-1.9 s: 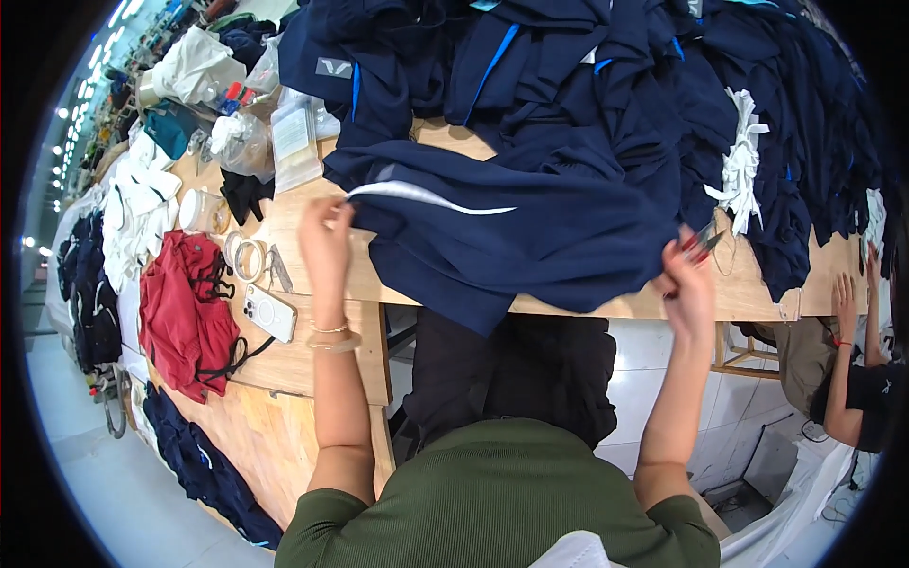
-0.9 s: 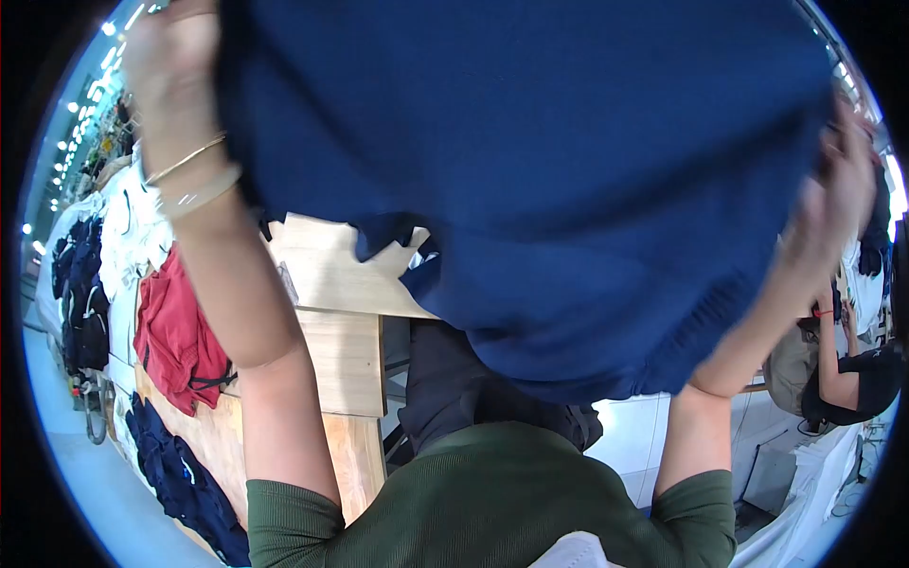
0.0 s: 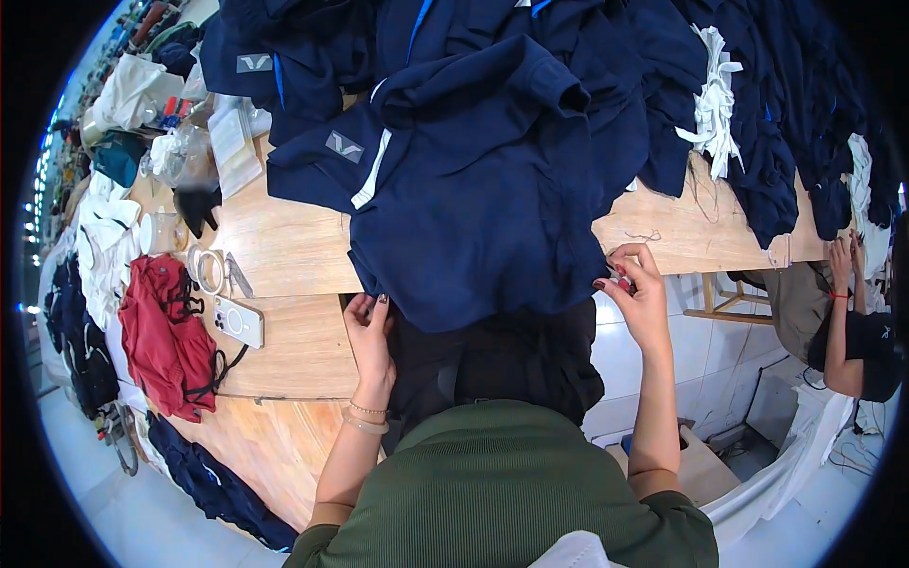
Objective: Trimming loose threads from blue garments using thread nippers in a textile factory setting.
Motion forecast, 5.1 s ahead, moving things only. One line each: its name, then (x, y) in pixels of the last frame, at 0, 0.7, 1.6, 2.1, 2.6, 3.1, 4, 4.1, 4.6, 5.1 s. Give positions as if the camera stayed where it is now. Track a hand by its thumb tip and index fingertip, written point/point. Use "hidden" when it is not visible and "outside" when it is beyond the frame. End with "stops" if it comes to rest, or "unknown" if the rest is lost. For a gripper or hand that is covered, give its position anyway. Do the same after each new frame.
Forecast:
navy shorts with white stripes: (469, 199) (480, 180) (441, 175) (440, 176) (430, 173) (430, 174) (429, 173) (429, 173) (435, 174) (471, 174)
red-handled thread nippers: (622, 280) (686, 130) (609, 143) (608, 144) (650, 183) (592, 222) (587, 221) (584, 219) (628, 197) (652, 178)
left hand: (374, 295)/(368, 293) (249, 248)/(257, 252) (560, 219)/(555, 188) (549, 222)/(559, 196) (524, 190)/(529, 190) (526, 186)/(526, 192) (528, 187)/(525, 193) (526, 187)/(524, 193) (535, 198)/(539, 205) (475, 207)/(482, 198)
right hand: (601, 283)/(606, 267) (652, 125)/(651, 128) (578, 140)/(579, 141) (577, 139)/(576, 140) (643, 188)/(643, 191) (587, 235)/(610, 224) (582, 234)/(608, 223) (578, 234)/(607, 223) (589, 200)/(595, 201) (626, 178)/(621, 180)

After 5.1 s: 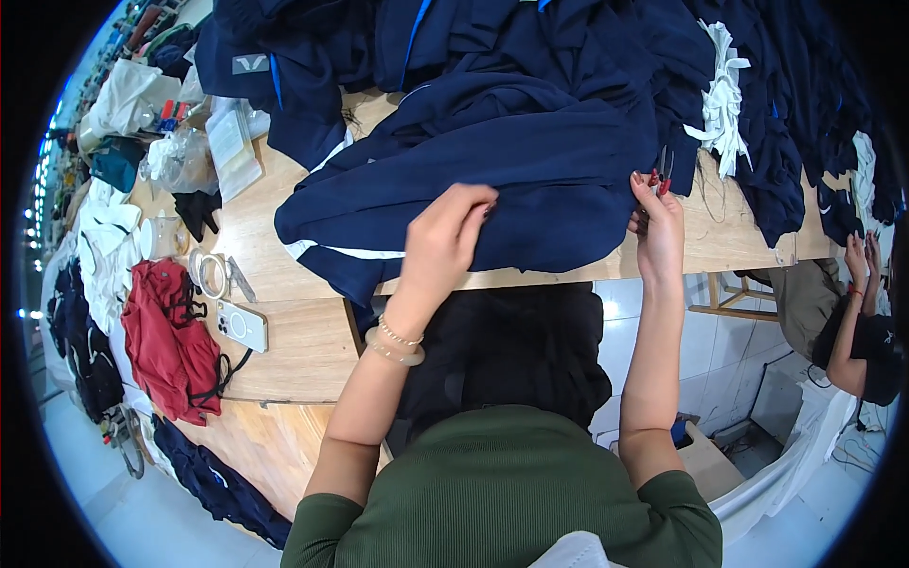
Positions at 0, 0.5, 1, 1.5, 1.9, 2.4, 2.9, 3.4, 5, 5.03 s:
navy shorts with white stripes: (476, 173) (474, 173) (481, 172) (465, 171) (431, 170) (430, 169) (434, 200) (427, 195) (488, 179) (491, 181)
red-handled thread nippers: (660, 177) (660, 178) (661, 179) (594, 174) (512, 178) (508, 180) (571, 203) (593, 162) (682, 197) (681, 200)
left hand: (481, 209)/(489, 199) (493, 197)/(486, 177) (477, 192)/(476, 187) (461, 200)/(461, 189) (463, 200)/(456, 191) (466, 199)/(458, 190) (282, 222)/(278, 217) (260, 211)/(264, 206) (388, 214)/(382, 171) (391, 212)/(385, 174)
right hand: (635, 177)/(629, 180) (635, 179)/(632, 182) (638, 178)/(633, 184) (601, 187)/(606, 171) (520, 184)/(528, 168) (515, 184)/(523, 171) (552, 228)/(570, 169) (581, 171)/(577, 138) (653, 195)/(644, 195) (651, 199)/(642, 198)

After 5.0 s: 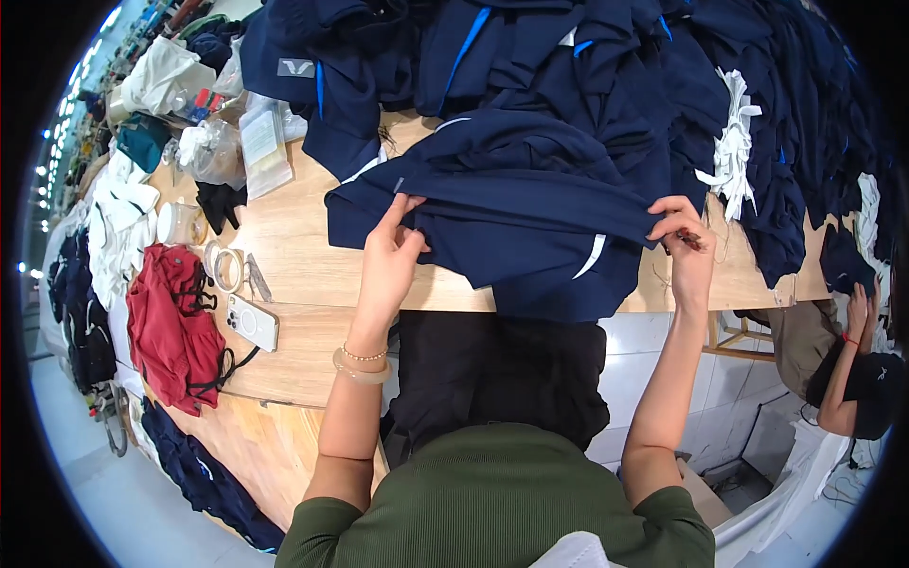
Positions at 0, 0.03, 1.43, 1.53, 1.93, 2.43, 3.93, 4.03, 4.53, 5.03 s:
navy shorts with white stripes: (511, 210) (513, 213) (484, 191) (484, 192) (487, 189) (486, 187) (505, 203) (504, 202) (503, 195) (501, 195)
red-handled thread nippers: (687, 239) (686, 242) (589, 224) (587, 233) (569, 223) (577, 222) (606, 163) (614, 177) (568, 207) (574, 209)
left hand: (413, 234)/(411, 192) (416, 232)/(413, 194) (471, 228)/(473, 217) (468, 228)/(470, 217) (480, 230)/(481, 218) (482, 233)/(482, 218) (467, 212)/(503, 213) (463, 203)/(500, 199) (464, 197)/(505, 187) (468, 201)/(505, 189)
right hand: (661, 236)/(652, 235) (659, 239)/(650, 238) (575, 239)/(598, 220) (574, 244)/(598, 230) (555, 238)/(589, 222) (566, 237)/(596, 221) (588, 170)/(578, 150) (599, 190)/(597, 163) (560, 219)/(580, 201) (558, 225)/(584, 206)

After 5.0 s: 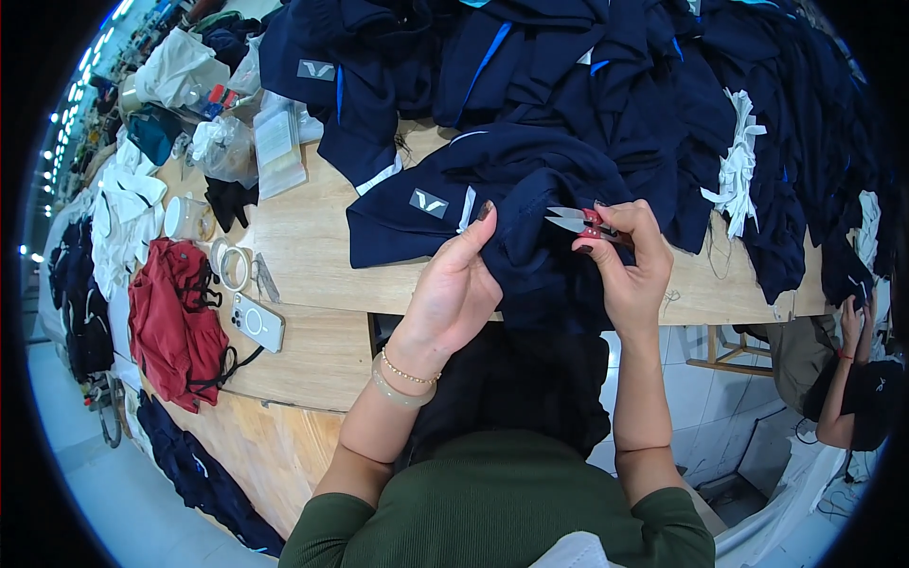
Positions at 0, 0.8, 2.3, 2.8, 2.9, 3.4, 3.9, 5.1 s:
navy shorts with white stripes: (518, 206) (514, 198) (537, 221) (503, 263) (528, 259) (554, 254) (533, 243) (625, 99)
red-handled thread nippers: (588, 223) (576, 220) (681, 219) (841, 268) (841, 248) (712, 205) (603, 184) hidden
left hand: (487, 211)/(522, 201) (492, 222)/(523, 220) (374, 249)/(367, 241) (157, 260)/(156, 239) (204, 207)/(199, 173) (447, 184)/(415, 134) (424, 189)/(413, 137) (281, 41)/outside
right hand: (572, 238)/(597, 220) (572, 239)/(593, 210) (658, 218)/(653, 221) (793, 244)/(798, 224) (800, 228)/(801, 216) (698, 198)/(696, 197) (595, 182)/(586, 169) unknown

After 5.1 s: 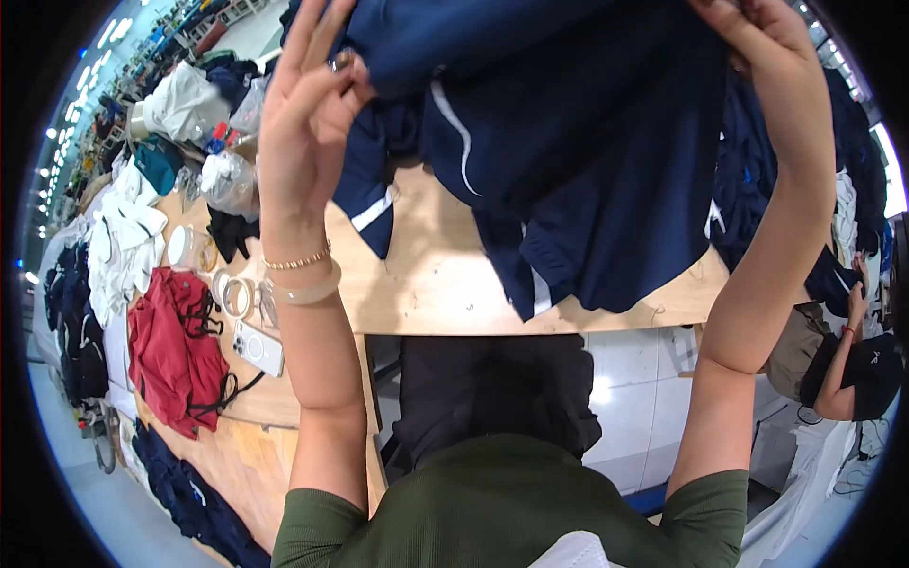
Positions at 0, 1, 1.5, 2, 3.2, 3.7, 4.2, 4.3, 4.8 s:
navy shorts with white stripes: (568, 128) (701, 170) (817, 158) (786, 140) hidden hidden hidden hidden hidden
red-handled thread nippers: hidden hidden hidden (731, 199) hidden hidden hidden (392, 60) (686, 234)
navy shorts with blue stripes: hidden (552, 211) (552, 211) (552, 211) (609, 98) (763, 172) (525, 249) (511, 262) (487, 281)
left hand: (312, 95)/outside (432, 217)/(448, 204) (426, 241)/(439, 228) (454, 250)/(466, 237) (547, 225)/(517, 167) (649, 204)/(615, 105) (340, 144)/(393, 114) (330, 173)/(347, 156) (347, 212)/(341, 193)

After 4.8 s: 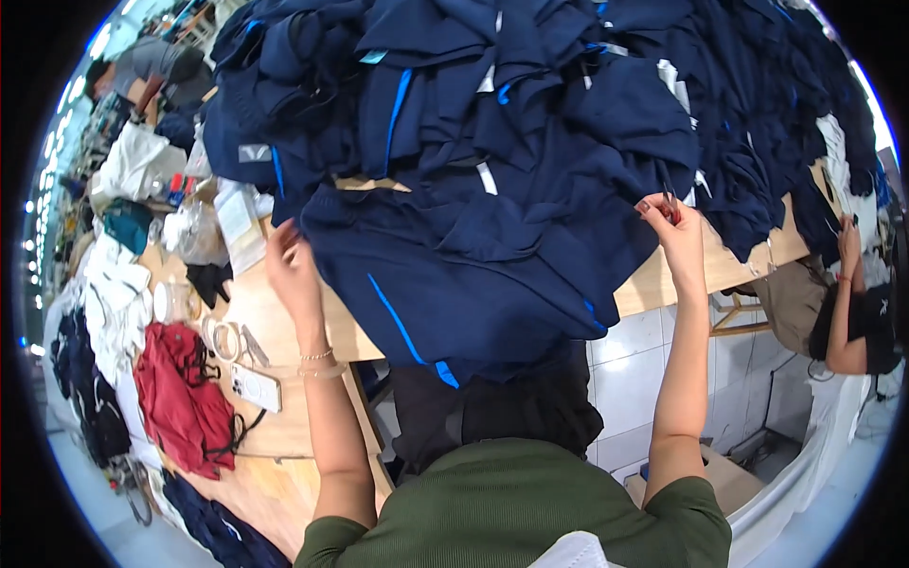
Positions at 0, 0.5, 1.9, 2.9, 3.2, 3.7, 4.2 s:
red-handled thread nippers: (669, 206) (453, 223) (463, 129) (532, 242) (534, 236) (560, 226) (549, 226)
navy shorts with blue stripes: (462, 284) (470, 287) (501, 288) (480, 288) stops
left hand: (305, 242)/(296, 225) (421, 240)/(423, 219) (491, 275)/(498, 257) (442, 232)/(471, 234) (442, 233)/(471, 237) (412, 224)/(444, 220) (430, 223)/(470, 245)
right hand: (640, 205)/(635, 206) (460, 235)/(455, 221) (460, 164)/(465, 154) (525, 257)/(544, 231) (522, 255)/(544, 229) (544, 239)/(565, 220) (541, 238)/(558, 214)

